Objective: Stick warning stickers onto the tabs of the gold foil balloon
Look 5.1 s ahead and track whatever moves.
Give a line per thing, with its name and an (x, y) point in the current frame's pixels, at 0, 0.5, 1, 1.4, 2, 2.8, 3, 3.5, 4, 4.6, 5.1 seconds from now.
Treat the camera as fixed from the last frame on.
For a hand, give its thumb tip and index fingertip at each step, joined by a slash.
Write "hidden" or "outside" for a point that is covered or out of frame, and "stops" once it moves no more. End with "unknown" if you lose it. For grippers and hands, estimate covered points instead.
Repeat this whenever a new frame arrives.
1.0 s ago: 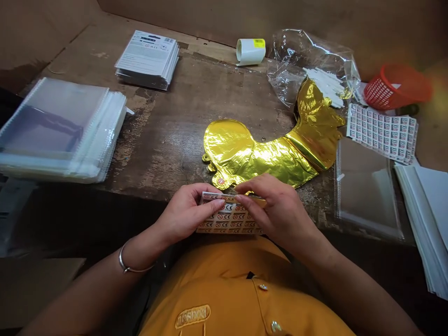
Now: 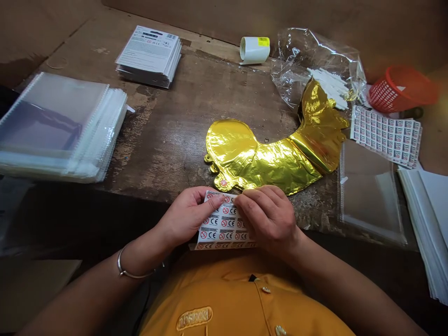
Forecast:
warning sticker sheet: (224, 224) (231, 211) (230, 215) (230, 215) (230, 214) (229, 214) (229, 214) (230, 213) (229, 219) (235, 215) (234, 218)
gold foil balloon: (273, 162) (273, 162) (273, 162) (273, 162) (273, 162) (273, 162) (273, 162) (273, 162) (273, 162) (273, 150) (274, 157)
small warning sticker: (233, 199) (250, 161) (232, 171) (230, 172) (231, 171) (229, 173) (230, 172) (230, 171) hidden hidden hidden
left hand: (233, 197)/(227, 206) (214, 197)/(220, 196) (217, 195)/(221, 193) (216, 195)/(222, 193) (217, 194)/(223, 192) (218, 195)/(221, 191) (217, 195)/(222, 191) (217, 194)/(221, 191) (216, 196)/(218, 196) (220, 196)/(220, 193) (232, 196)/(224, 197)
right hand: (238, 206)/(235, 200) (254, 161)/(255, 164) (237, 169)/(238, 176) (235, 171)/(237, 175) (237, 168)/(237, 174) (235, 169)/(236, 174) (234, 170)/(236, 174) (240, 166)/(241, 162) (230, 188)/(226, 171) (242, 158)/(253, 175) (240, 178)/(238, 163)

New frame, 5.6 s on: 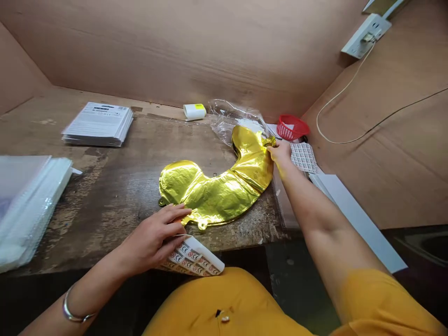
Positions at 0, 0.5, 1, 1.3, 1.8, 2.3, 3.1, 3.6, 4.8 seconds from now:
warning sticker sheet: (193, 258) (187, 253) (183, 264) (183, 262) (181, 263) (181, 263) (182, 262) (178, 266) (194, 256)
small warning sticker: hidden hidden hidden hidden hidden hidden (178, 238) (176, 240) (190, 208)
left hand: (182, 236)/(184, 239) (183, 239)/(185, 244) (186, 244)/(184, 248) (184, 244)/(185, 248) (184, 243)/(182, 250) (184, 243)/(183, 246) (185, 243)/(185, 247) (186, 241)/(183, 245) (168, 248)/(177, 245)
right hand: (268, 143)/(266, 145) (196, 253)/(196, 246) (186, 240)/(184, 236) (184, 238)/(183, 240) (186, 240)/(183, 240) (187, 242)/(182, 238) (185, 236)/(182, 236) (188, 249)/(178, 244) (194, 204)/(195, 209)

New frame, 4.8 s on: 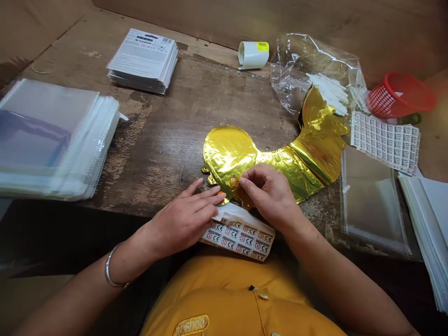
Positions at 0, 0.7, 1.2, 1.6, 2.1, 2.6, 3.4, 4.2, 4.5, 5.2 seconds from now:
warning sticker sheet: (237, 234) (238, 235) (235, 240) (239, 237) (248, 239) (247, 237) (258, 239) (258, 244) (257, 240) (249, 235)
gold foil balloon: (277, 162) (277, 162) (277, 162) (274, 164) (277, 163) (295, 127) (330, 136) stops
left hand: (210, 218)/(218, 217) (212, 216)/(218, 216) (209, 217)/(216, 218) (209, 218)/(214, 215) (227, 214)/(226, 217) (221, 215)/(224, 220) (219, 221)/(211, 225) (216, 241)/(198, 221) (210, 242)/(193, 231) (221, 233)/(193, 189)
right hand: (242, 179)/(242, 185) (233, 183)/(234, 190) (232, 203)/(221, 194) (233, 187)/(237, 191) (244, 171)/(241, 171) (314, 126)/(312, 117) (324, 246)/(305, 238) (295, 227)/(291, 230) (290, 225)/(285, 228) (288, 230)/(284, 219)

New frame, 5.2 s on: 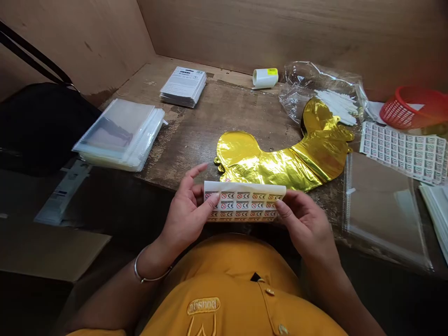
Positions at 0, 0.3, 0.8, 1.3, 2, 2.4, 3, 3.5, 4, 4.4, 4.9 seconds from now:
warning sticker sheet: (244, 202) (243, 212) (243, 214) (244, 209) (244, 208) (239, 214) (238, 216) (242, 215) (223, 227) stops
left hand: (222, 193)/(206, 166) (224, 196)/(216, 173) (222, 191)/(216, 178) (230, 207)/(225, 194) (221, 202)/(218, 201) (226, 204)/(220, 200) (223, 197)/(215, 205) (246, 205)/(244, 201) (247, 204)/(244, 210) (247, 202)/(244, 208) (247, 200)/(244, 207)
right hand: (275, 202)/(275, 198) (274, 201)/(284, 186) (272, 202)/(276, 185) (273, 204)/(270, 188) (273, 209)/(270, 209) (273, 208)/(270, 212) (267, 205)/(269, 213) (258, 207)/(256, 210) (260, 203)/(260, 190) (257, 197)/(255, 199) (256, 196)/(254, 189)

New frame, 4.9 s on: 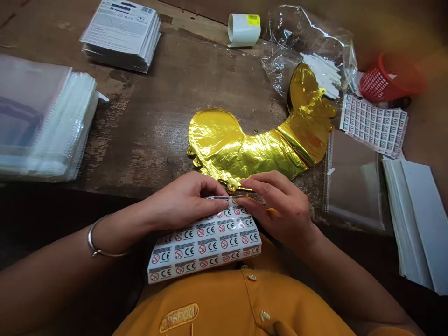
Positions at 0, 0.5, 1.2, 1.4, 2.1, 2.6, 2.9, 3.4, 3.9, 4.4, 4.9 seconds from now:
warning sticker sheet: (205, 242) (206, 242) (194, 231) (189, 206) (196, 209) (197, 209) (199, 208) (195, 206) (207, 210) stops
gold foil balloon: (257, 156) (257, 156) (257, 156) (257, 156) (257, 156) (257, 156) (257, 156) (257, 152) (257, 145) (258, 144) (311, 113)
small warning sticker: (237, 199) (237, 199) (249, 187) (241, 153) (212, 164) (213, 165) hidden hidden hidden hidden hidden
left hand: (232, 204)/(229, 211) (233, 205)/(229, 209) (212, 190)/(211, 193) (195, 195)/(197, 201) (201, 201)/(200, 204) (201, 203)/(199, 206) (203, 199)/(204, 202) (189, 198)/(188, 202) (207, 198)/(203, 202) (212, 195)/(208, 199) (211, 190)/(209, 197)
right hand: (242, 198)/(239, 191) (246, 210)/(235, 208) (258, 183)/(253, 184) (247, 150)/(248, 153) (217, 160)/(217, 166) (216, 163)/(217, 169) (235, 157)/(229, 151) (218, 174)/(213, 174) (225, 149)/(236, 164) (239, 162)/(232, 163) (347, 92)/(343, 95)

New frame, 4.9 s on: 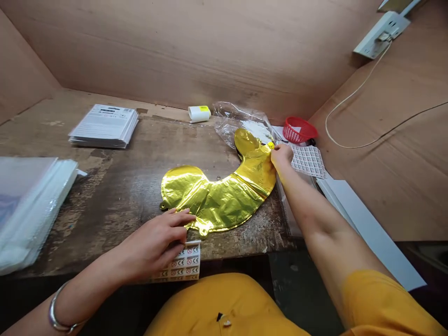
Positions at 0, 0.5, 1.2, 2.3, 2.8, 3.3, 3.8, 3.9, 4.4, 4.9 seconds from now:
warning sticker sheet: (178, 263) (175, 281) (168, 300) (167, 304) (167, 304) (166, 293) (175, 260) stops
small warning sticker: hidden hidden hidden (184, 249) (184, 248) (186, 243) (188, 214) stops
left hand: (184, 240)/(183, 247) (184, 253)/(184, 256) (185, 259)/(184, 266) (187, 253)/(181, 262) (186, 254)/(180, 262) (177, 252)/(176, 257) (167, 250)/(174, 252) stops
right hand: (272, 144)/(270, 145) (191, 253)/(192, 259) (194, 250)/(187, 247) (196, 256)/(186, 255) (195, 254)/(183, 252) (195, 242)/(191, 244) (190, 211)/(192, 214) (191, 210)/(192, 213) (188, 211)/(189, 215) (187, 213)/(190, 217)

